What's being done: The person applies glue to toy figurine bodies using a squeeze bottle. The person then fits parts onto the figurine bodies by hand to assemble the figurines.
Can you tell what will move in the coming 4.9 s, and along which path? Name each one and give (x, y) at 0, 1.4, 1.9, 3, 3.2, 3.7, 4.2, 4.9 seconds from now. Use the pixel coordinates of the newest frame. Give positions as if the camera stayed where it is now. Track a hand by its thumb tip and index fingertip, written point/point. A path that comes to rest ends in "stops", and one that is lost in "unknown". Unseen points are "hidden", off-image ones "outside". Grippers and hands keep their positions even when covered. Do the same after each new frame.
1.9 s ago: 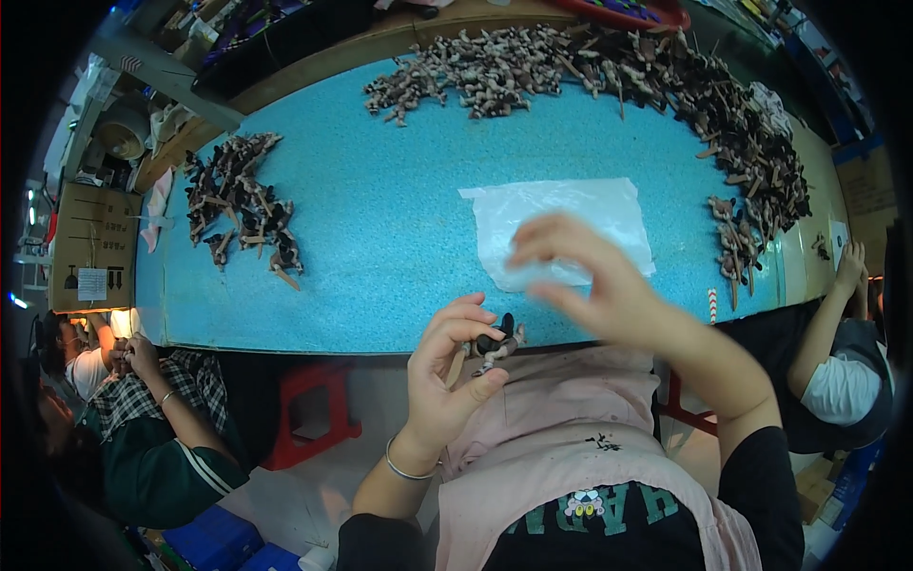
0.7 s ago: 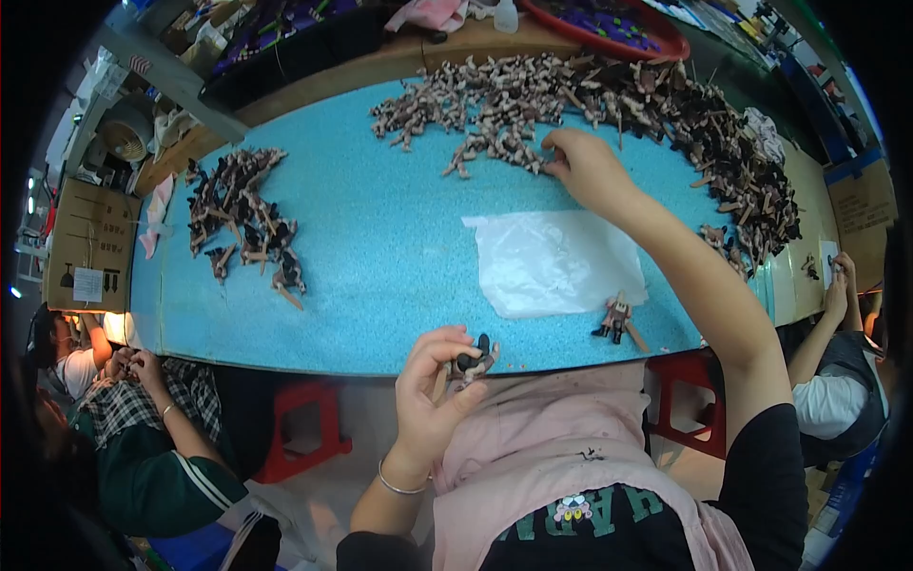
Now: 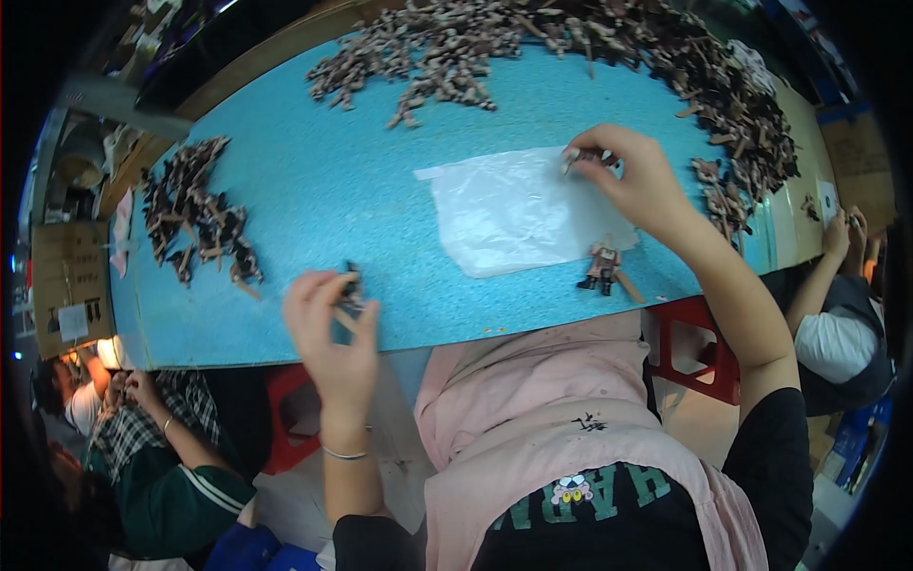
assembled brown and black figurine: (348, 294) (254, 255) stops
brown figurine body with sword: (603, 267) (542, 336) (545, 337) (525, 345) (529, 365) (527, 351) (522, 360) (516, 361)
small beige figurine part: (588, 157) (532, 319) (531, 326) (505, 334) (511, 347) (504, 348) (515, 382) (517, 377)
left hand: (371, 307)/(349, 282) (540, 358)/(520, 295) (540, 359)/(526, 304) (488, 361)/(478, 343) (504, 344)/(506, 332) (518, 366)/(499, 338) (535, 402)/(524, 339) (539, 390)/(518, 336)
right hand: (579, 165)/(572, 150) (569, 335)/(553, 314) (555, 347)/(541, 325) (550, 328)/(545, 356) (543, 353)/(548, 376) (531, 374)/(536, 356) (536, 376)/(529, 334) (534, 364)/(520, 335)

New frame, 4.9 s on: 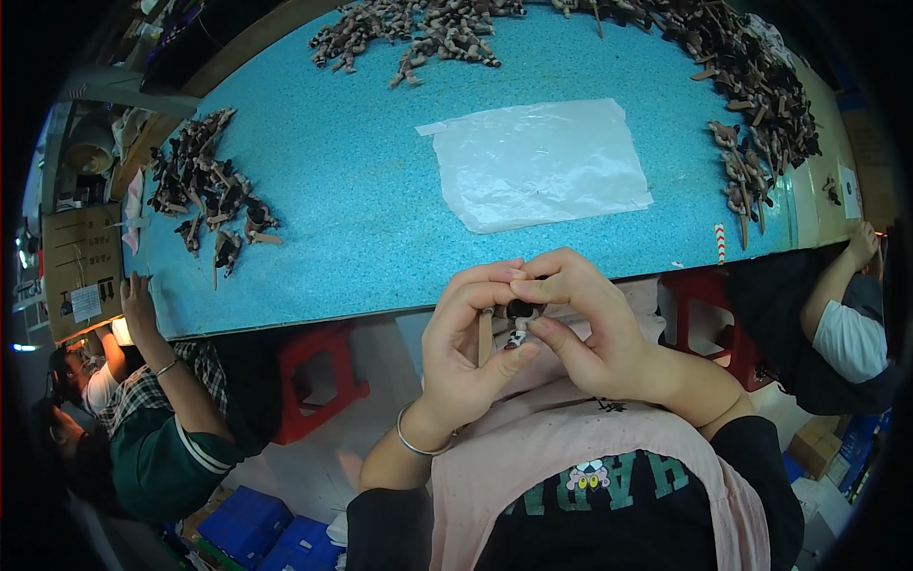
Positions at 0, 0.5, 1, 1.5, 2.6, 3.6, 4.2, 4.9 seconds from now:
brown figurine body with sword: (514, 315) (498, 300) (378, 241) (229, 235) hidden hidden hidden hidden
small beige figurine part: (516, 335) (500, 324) (380, 271) hidden hidden hidden hidden hidden
assembled brown and black figurine: hidden hidden hidden hidden (193, 224) (293, 229) (319, 219) (204, 202)
left hand: (540, 350)/(519, 292) (527, 338)/(497, 286) (415, 280)/(374, 236) (273, 220)/(230, 209) (214, 235)/(198, 215) (261, 257)/(235, 228) (330, 282)/(279, 249) (217, 201)/(221, 197)
right hand: (537, 324)/(519, 288) (524, 306)/(506, 261) (500, 313)/(483, 313) (486, 294)/(472, 298) (483, 281)/(469, 284) (327, 259)/(305, 204) (348, 233)/(298, 207) (381, 216)/(357, 189)

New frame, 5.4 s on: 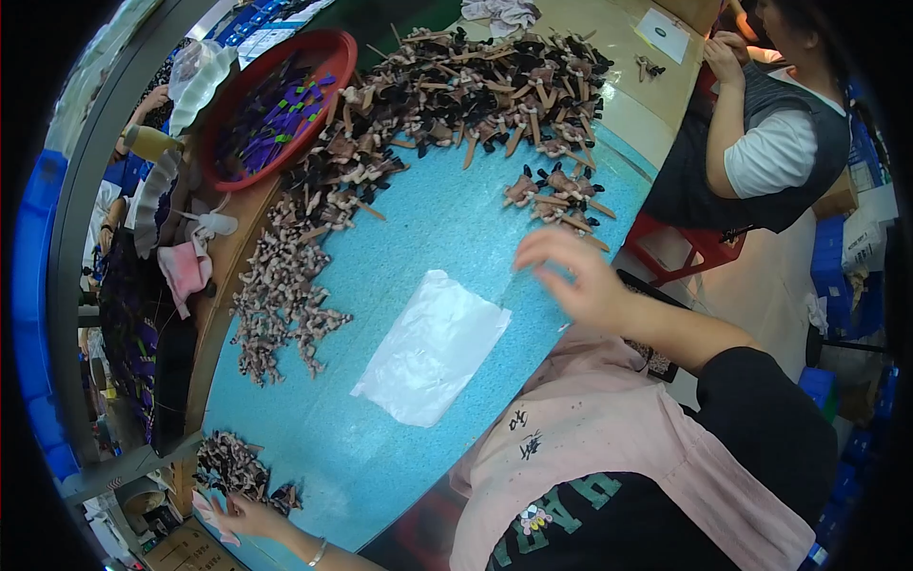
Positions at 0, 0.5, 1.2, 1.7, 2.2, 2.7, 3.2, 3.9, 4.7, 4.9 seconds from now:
brown figurine body with sword: (549, 210) (550, 209) (454, 411) (453, 418) (451, 422) hidden hidden (445, 422) stops
brown figurine body with sword: (575, 224) (567, 220) (469, 394) (478, 400) (466, 407) (475, 406) (472, 404) stops
brown figurine body with sword: hidden hidden hidden (565, 238) (565, 238) (570, 227) (552, 271) (526, 330) (494, 371) (490, 370)
brown figurine body with sword: hidden hidden hidden (565, 187) (565, 187) (565, 187) (564, 184) (555, 258) (529, 325) (510, 351)
left hand: (226, 494)/(213, 494) (531, 228)/(538, 185) (468, 396)/(466, 381) (476, 413)/(447, 396) (469, 435)/(442, 415) (476, 417)/(463, 393) (579, 236)/(581, 220) (541, 362)/(537, 337) (502, 390)/(483, 359) (504, 391)/(485, 360)
right hand: (538, 274)/(524, 267) (557, 249)/(556, 183) (539, 281)/(517, 249) (514, 394)/(475, 381) (496, 405)/(467, 386) (587, 235)/(568, 220) (583, 197)/(568, 184) (570, 251)/(546, 233) (550, 334)/(517, 313) (534, 354)/(498, 337)

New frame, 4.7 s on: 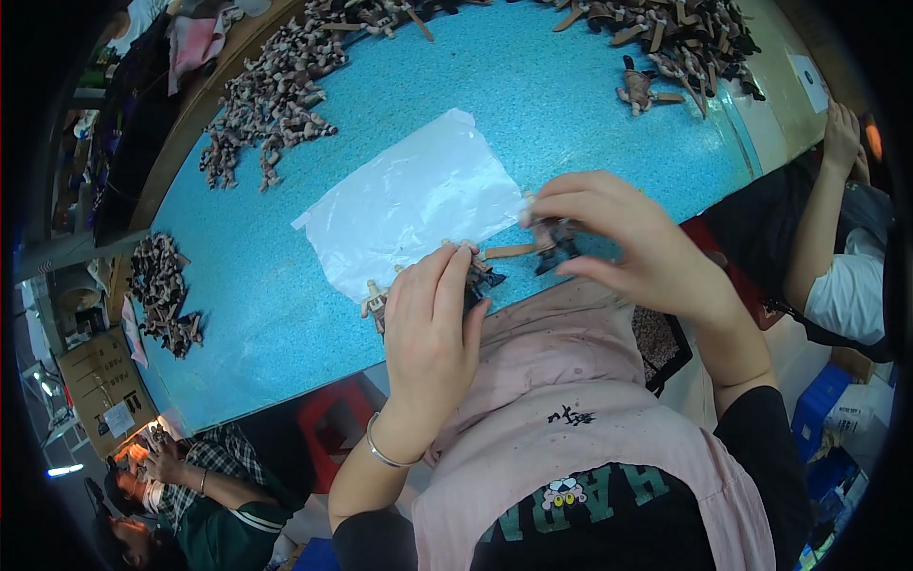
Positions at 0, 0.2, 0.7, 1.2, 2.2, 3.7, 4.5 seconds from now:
brown figurine body with sword: (476, 274) (469, 270) hidden hidden (449, 284) stops
brown figurine body with sword: (552, 236) (509, 260) (516, 245) (516, 253) hidden hidden (446, 285)
brown figurine body with sword: (636, 89) (636, 89) (638, 90) (551, 228) (567, 231) hidden (477, 266)
brown figurine body with sword: hidden hidden hidden hidden (619, 170) hidden (508, 250)
left hand: (474, 307)/(470, 251) (475, 309)/(472, 254) (509, 301)/(491, 232) (511, 288)/(497, 230) (557, 270)/(559, 208) (459, 314)/(435, 254) (297, 350)/(277, 331)
right hand: (571, 265)/(545, 209) (536, 282)/(503, 233) (651, 104)/(629, 79) (549, 243)/(539, 211) (631, 176)/(611, 141) (490, 309)/(467, 248) (380, 60)/(348, 24)

